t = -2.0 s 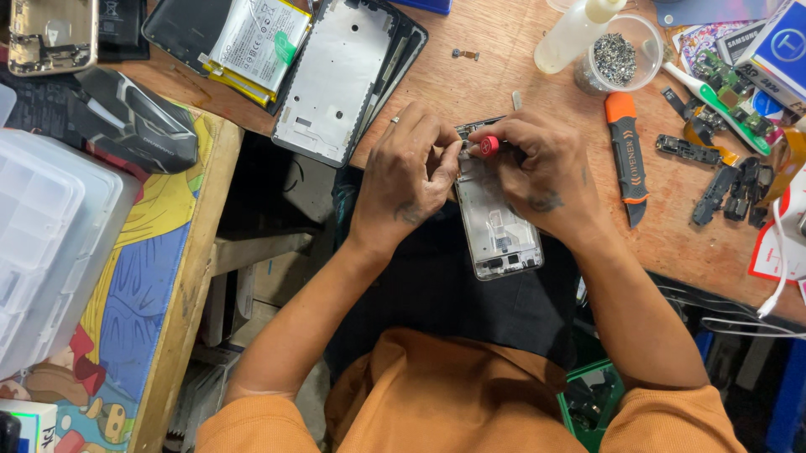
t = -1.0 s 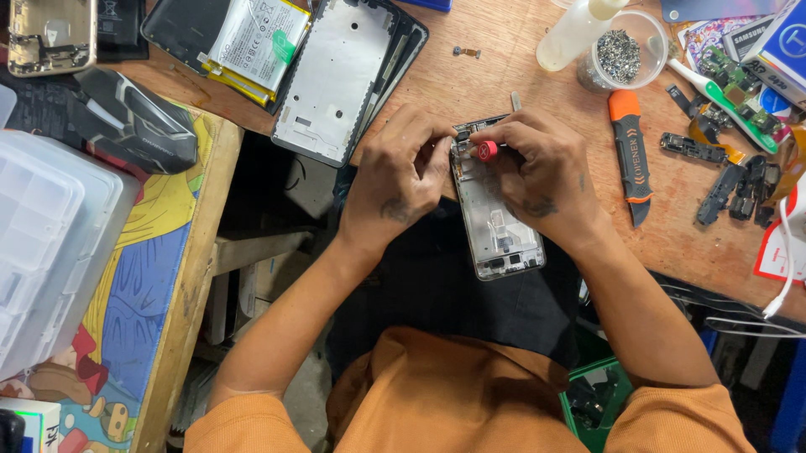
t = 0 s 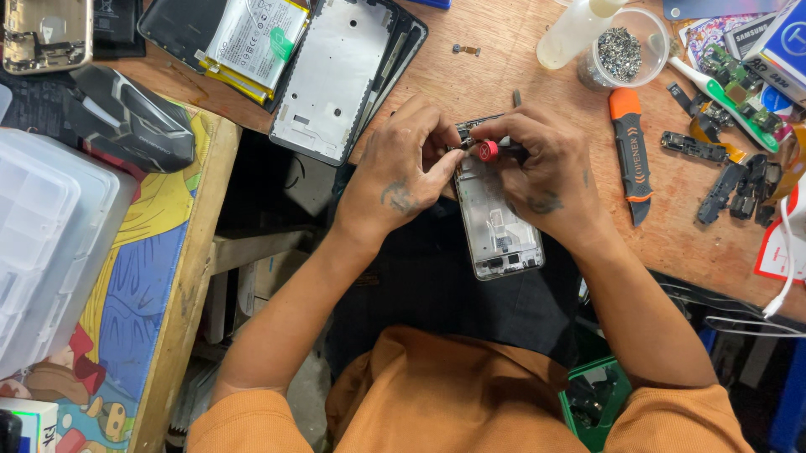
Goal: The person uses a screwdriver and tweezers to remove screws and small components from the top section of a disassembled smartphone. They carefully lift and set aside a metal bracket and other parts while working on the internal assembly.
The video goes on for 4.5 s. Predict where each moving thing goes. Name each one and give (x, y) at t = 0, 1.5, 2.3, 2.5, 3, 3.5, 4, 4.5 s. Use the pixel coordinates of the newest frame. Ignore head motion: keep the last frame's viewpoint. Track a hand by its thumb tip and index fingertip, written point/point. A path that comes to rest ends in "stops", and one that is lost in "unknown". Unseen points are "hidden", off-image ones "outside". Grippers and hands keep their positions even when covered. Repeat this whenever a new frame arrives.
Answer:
red-capped precision screwdriver: (482, 148) (478, 146) (481, 152) (479, 152) (482, 147) (481, 149) (595, 140) (496, 132)
right hand: (496, 154)/(478, 131) (495, 154)/(479, 145) (504, 157)/(480, 145) (497, 158)/(474, 143) (504, 159)/(475, 142) (486, 159)/(482, 132) (588, 139)/(559, 128) (499, 145)/(506, 131)

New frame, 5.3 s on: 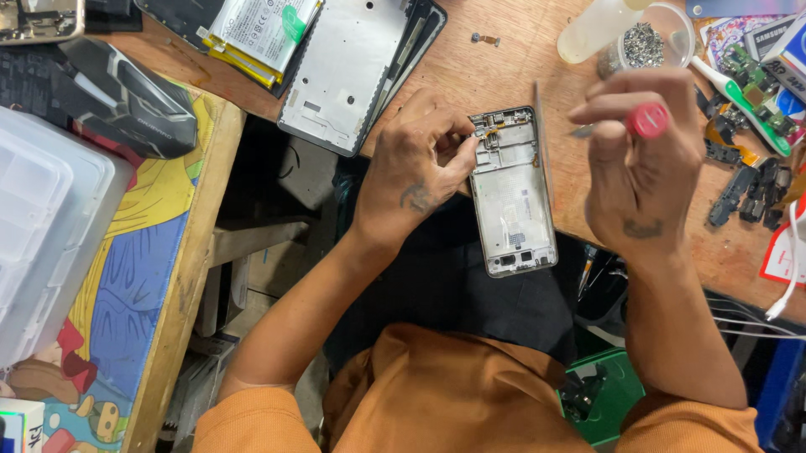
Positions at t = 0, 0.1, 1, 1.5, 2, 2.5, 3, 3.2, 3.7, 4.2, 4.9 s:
red-capped precision screwdriver: (622, 126) (619, 144) (547, 195) (539, 227) (610, 121) (630, 113) stops
metal tweezers: (542, 141) (542, 141) (542, 141) (542, 141) (542, 141) (565, 141) (586, 150) (595, 144) (595, 173) (577, 173) (543, 192)
right hand: (592, 123)/(580, 117) (591, 148)/(587, 130) (517, 188)/(520, 177) (505, 206)/(499, 187) (598, 140)/(616, 131) (550, 167)/(565, 149) (582, 168)/(582, 140) (589, 169)/(588, 140) (541, 163)/(570, 160) (524, 164)/(557, 169) (511, 207)/(515, 172)

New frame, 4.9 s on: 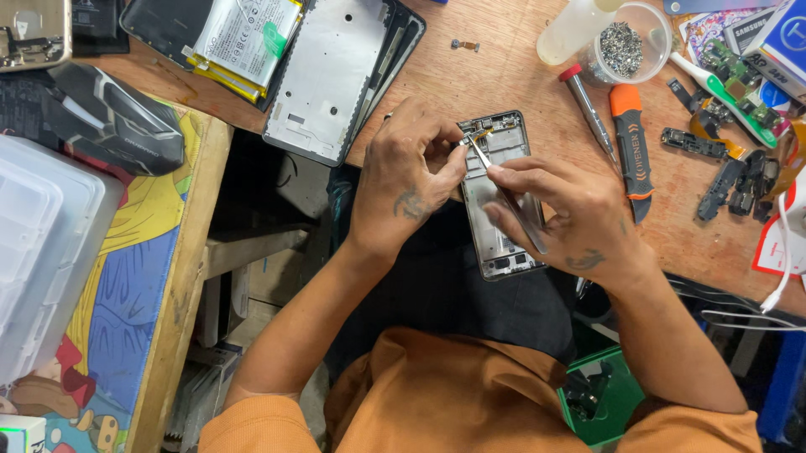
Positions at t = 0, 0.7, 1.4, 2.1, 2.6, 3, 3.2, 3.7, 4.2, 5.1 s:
metal tweezers: (506, 191) (508, 174) (498, 166) (493, 163) (507, 158) (539, 150) (536, 135) (505, 129) (531, 118) (586, 93)
right hand: (495, 207)/(495, 172) (529, 200)/(519, 174) (504, 183)/(504, 170) (499, 179)/(501, 160) (511, 173)/(516, 155) (541, 158)/(545, 150) (555, 145)/(552, 134) (484, 156)/(503, 135) (529, 132)/(528, 91) (530, 124)/(539, 104)

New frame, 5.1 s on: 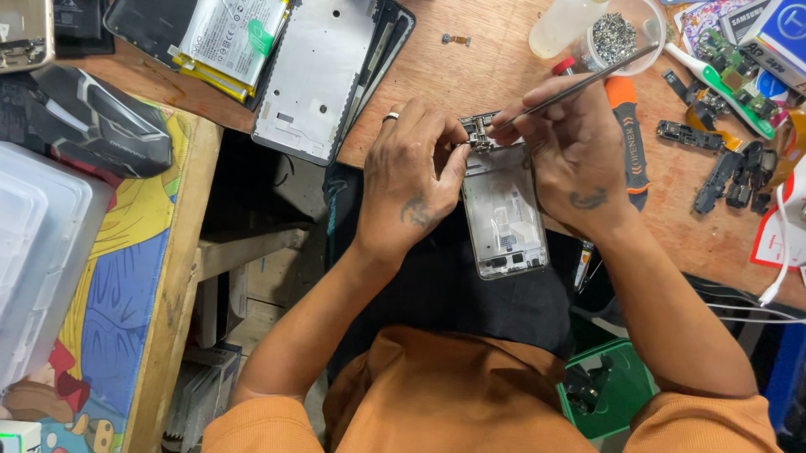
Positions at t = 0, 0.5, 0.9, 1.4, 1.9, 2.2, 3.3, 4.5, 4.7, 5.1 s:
metal tweezers: (573, 88) (560, 78) (554, 73) (550, 73) (547, 75) (550, 70) (559, 81) (468, 79) (517, 74) (502, 69)
right hand: (522, 121)/(530, 100) (505, 119)/(515, 101) (504, 116)/(512, 104) (505, 113)/(509, 103) (507, 118)/(509, 106) (510, 120)/(509, 102) (509, 123)/(512, 109) (482, 138)/(478, 114) (490, 130)/(484, 104) (509, 121)/(495, 104)

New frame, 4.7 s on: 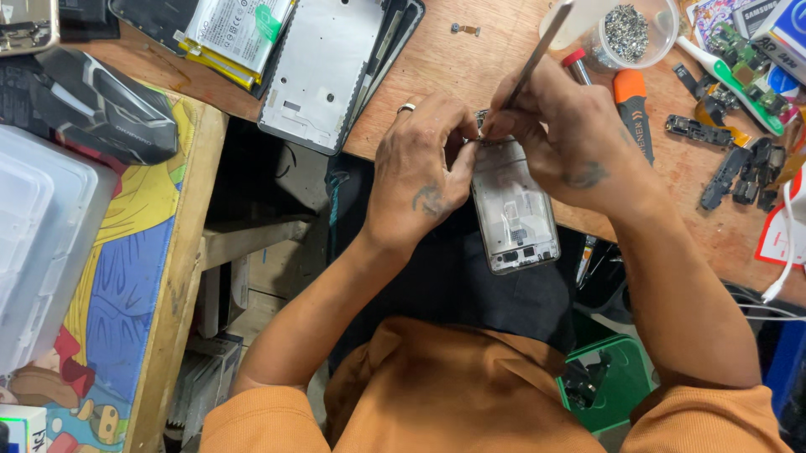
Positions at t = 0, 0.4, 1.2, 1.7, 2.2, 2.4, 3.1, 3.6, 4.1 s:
metal tweezers: (531, 63) (514, 59) (552, 110) (495, 57) (496, 50) (529, 88) (583, 117) (572, 116) (574, 115)
right hand: (502, 121)/(496, 94) (519, 112)/(505, 95) (513, 132)/(520, 116) (490, 112)/(498, 95) (493, 109)/(498, 90) (504, 123)/(505, 105) (514, 130)/(529, 119) (508, 129)/(521, 120) (504, 130)/(522, 119)

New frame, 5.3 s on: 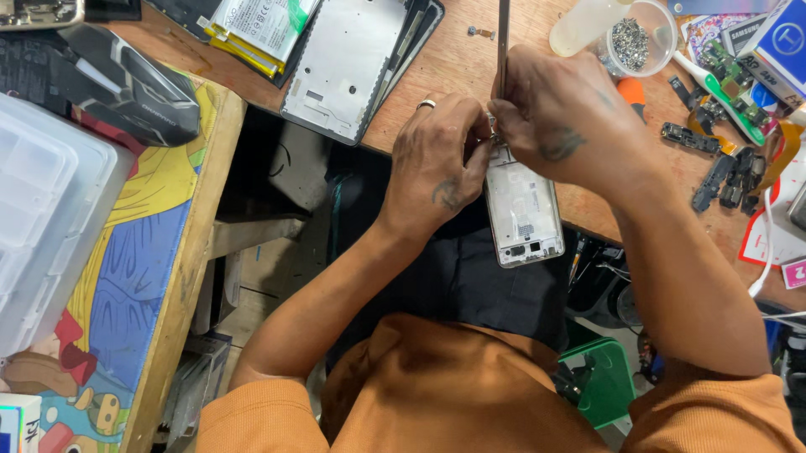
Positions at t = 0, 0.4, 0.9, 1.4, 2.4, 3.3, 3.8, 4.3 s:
metal tweezers: (501, 57) (514, 74) (536, 73) (526, 70) (538, 83) (605, 62) (616, 146) (634, 160)
right hand: (497, 107)/(504, 94) (502, 115)/(510, 107) (507, 119)/(517, 101) (512, 116)/(518, 101) (508, 126)/(521, 109) (555, 105)/(556, 102) (599, 159)/(584, 153) (610, 170)/(599, 171)

